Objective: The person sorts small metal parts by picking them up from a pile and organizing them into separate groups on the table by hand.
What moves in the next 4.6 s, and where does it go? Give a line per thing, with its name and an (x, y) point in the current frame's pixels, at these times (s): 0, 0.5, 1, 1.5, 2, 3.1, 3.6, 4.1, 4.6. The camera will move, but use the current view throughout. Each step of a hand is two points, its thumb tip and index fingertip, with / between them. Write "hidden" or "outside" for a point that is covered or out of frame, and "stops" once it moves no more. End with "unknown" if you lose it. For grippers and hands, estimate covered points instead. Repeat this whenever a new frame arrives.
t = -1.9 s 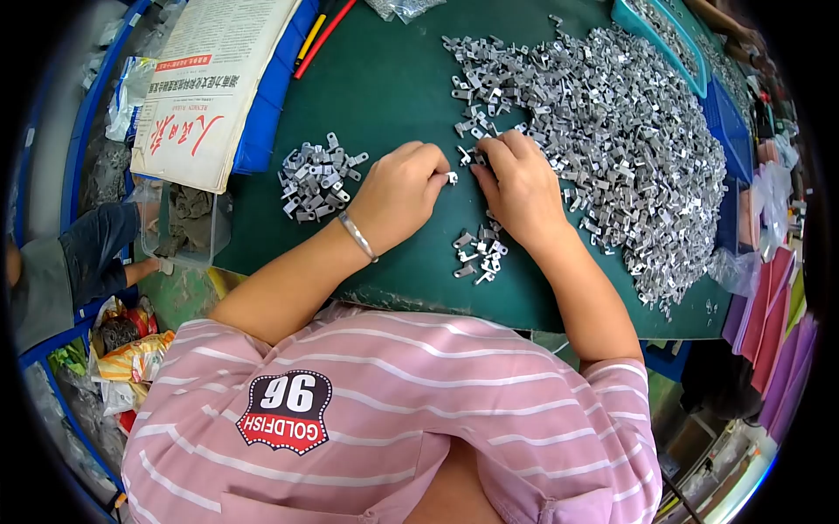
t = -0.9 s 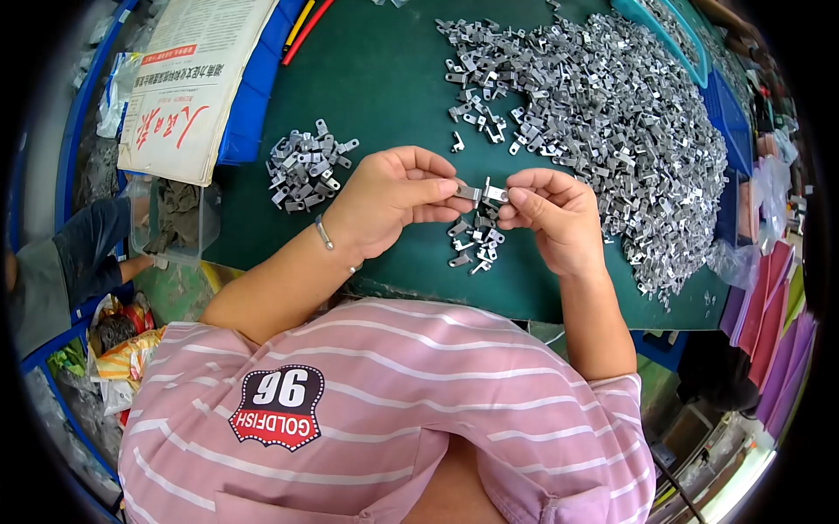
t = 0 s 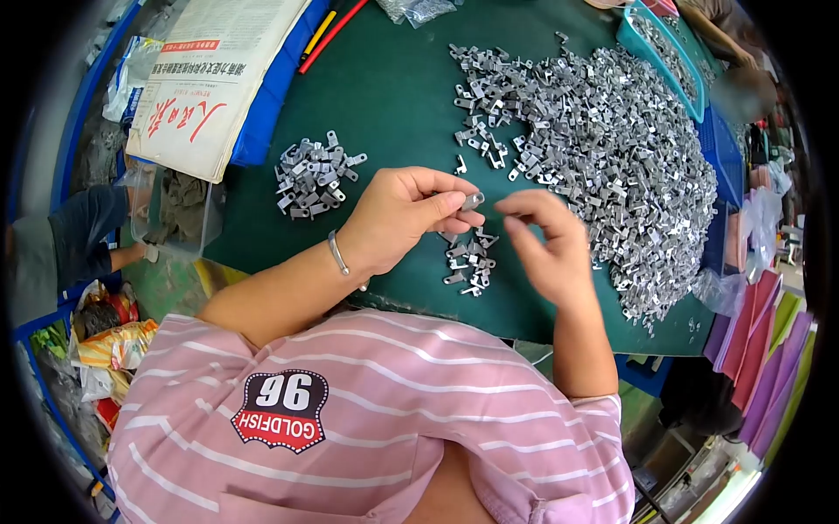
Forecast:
small metal bracket: (472, 200) (486, 198) (482, 215) hidden hidden hidden hidden hidden hidden
small metal bracket: hidden hidden hidden hidden (453, 238) (470, 223) stops
small metal bracket: hidden hidden hidden hidden (485, 235) (505, 211) stops
small metal bracket: hidden hidden hidden hidden hidden hidden (498, 245) (491, 228) (491, 228)
small metal bracket: hidden hidden hidden hidden hidden hidden hidden (482, 246) (509, 232)
left hand: (462, 194)/(473, 191) (468, 197)/(479, 192) (470, 203)/(477, 200) (415, 175)/(420, 169) (445, 236)/(455, 224) (449, 230)/(457, 218) (459, 246)/(461, 243) (450, 227)/(452, 218) (463, 253)/(462, 250)

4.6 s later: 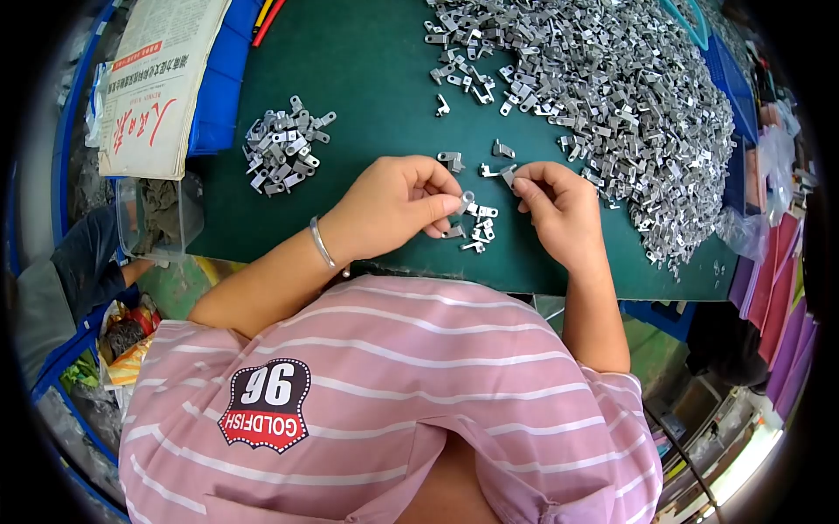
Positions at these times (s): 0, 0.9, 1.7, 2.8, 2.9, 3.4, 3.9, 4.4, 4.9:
small metal bracket: (502, 149) (502, 149) (490, 148) (482, 147) (482, 147) (482, 147) (482, 147) (482, 147) hidden
small metal bracket: hidden hidden hidden hidden hidden (473, 230) (476, 220) (468, 213) hidden
small metal bracket: hidden hidden hidden (473, 246) (473, 246) (473, 246) (472, 244) (498, 244) hidden
left hand: (457, 203)/(455, 199) (473, 220)/(482, 207) (449, 194)/(458, 157) (444, 196)/(458, 183) (444, 198)/(455, 184) (458, 234)/(478, 214) (465, 230)/(478, 206) (455, 223)/(467, 195) (445, 227)/(455, 182)
right hand: (517, 185)/(517, 180) (514, 210)/(515, 205) (510, 186)/(509, 149) (515, 197)/(513, 186) (509, 222)/(506, 211) (495, 241)/(496, 234) (483, 250)/(488, 238) (513, 233)/(519, 226) (468, 224)/(465, 176)

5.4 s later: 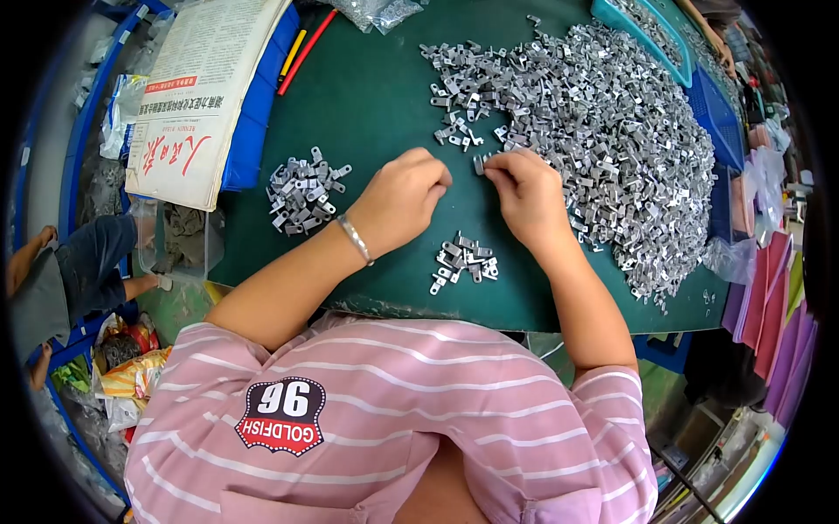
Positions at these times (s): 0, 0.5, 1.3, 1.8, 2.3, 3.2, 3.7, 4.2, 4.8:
small metal bracket: hidden hidden (494, 153) (493, 201) (490, 217) hidden hidden hidden hidden
small metal bracket: hidden hidden hidden hidden hidden hidden hidden (487, 139) (468, 198)
left hand: (439, 188)/(443, 183) (457, 210)/(470, 193) (451, 203)/(457, 181) (482, 217)/(484, 195) (480, 228)/(488, 208) (433, 201)/(436, 175) (426, 199)/(421, 157) (430, 198)/(429, 158) (456, 199)/(459, 188)
right hand: (495, 169)/(493, 164) (493, 200)/(488, 178) (509, 179)/(503, 166) (501, 210)/(509, 182) (502, 227)/(510, 203) (497, 192)/(484, 173) (494, 154)/(488, 146) (493, 151)/(491, 131) (482, 203)/(473, 186)

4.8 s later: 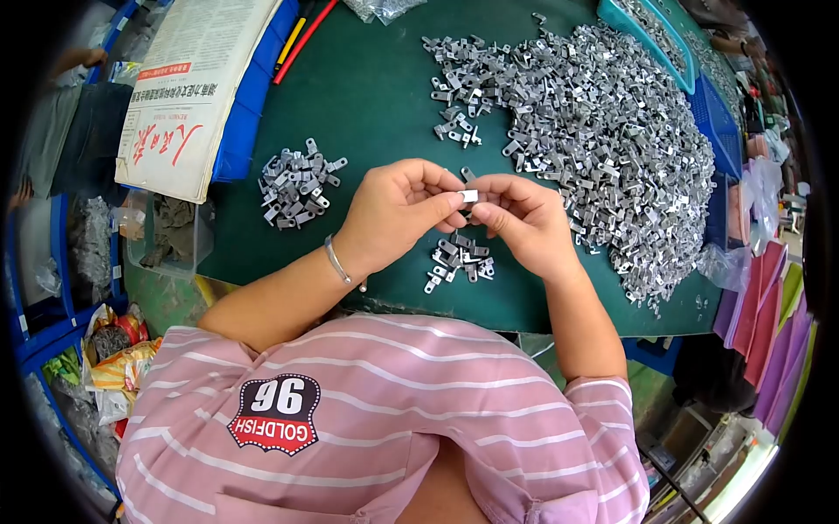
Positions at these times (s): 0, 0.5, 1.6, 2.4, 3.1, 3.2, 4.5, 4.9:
small metal bracket: (477, 210) (477, 210) (477, 210) (477, 210) (492, 237) (491, 240) (499, 227) (494, 235)
small metal bracket: (468, 196) (437, 189) hidden hidden hidden hidden hidden hidden
small metal bracket: hidden hidden hidden hidden hidden (434, 261) (465, 228) (456, 220)
left hand: (456, 197)/(459, 186) (423, 188)/(425, 183) (473, 240)/(479, 204) (433, 245)/(441, 217) (426, 255)/(433, 244) (426, 267)/(431, 254) (451, 225)/(459, 215) (442, 219)/(449, 211)
right hand: (482, 202)/(473, 185) (498, 154)/(489, 138) (501, 211)/(489, 205) (502, 228)/(502, 217) (500, 243)/(496, 221) (497, 249)/(495, 231) (507, 229)/(494, 213) (499, 235)/(495, 226)

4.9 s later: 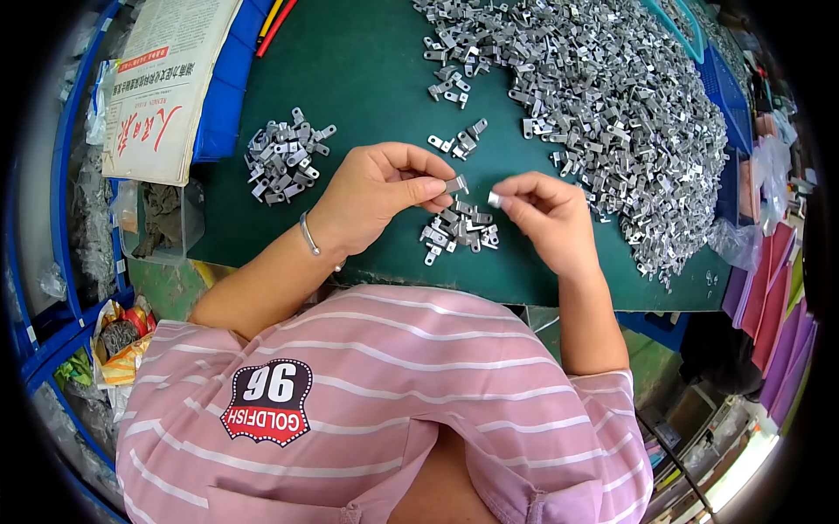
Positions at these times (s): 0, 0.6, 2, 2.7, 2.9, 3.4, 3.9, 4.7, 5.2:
small metal bracket: hidden hidden (496, 213) (468, 222) (409, 179) hidden hidden hidden hidden
small metal bracket: hidden hidden hidden hidden hidden (460, 160) (464, 201) hidden hidden
folded newspaper: (164, 83) (164, 83) (164, 83) (164, 83) (164, 83) (164, 83) (164, 83) (164, 83) (138, 77)
left hand: (439, 184)/(446, 175) (435, 170)/(434, 157) (439, 182)/(442, 171) (464, 234)/(460, 218) (392, 191)/(394, 182) (272, 149)/(271, 141) (446, 209)/(452, 186) (266, 232)/(260, 228) (93, 226)/(93, 218)
right hand: (502, 201)/(498, 191) (507, 166)/(498, 149) (505, 214)/(503, 200) (485, 238)/(500, 193) (487, 208)/(487, 194) (476, 162)/(473, 155) (481, 206)/(481, 194) (256, 179)/(186, 126) (167, 146)/(161, 129)

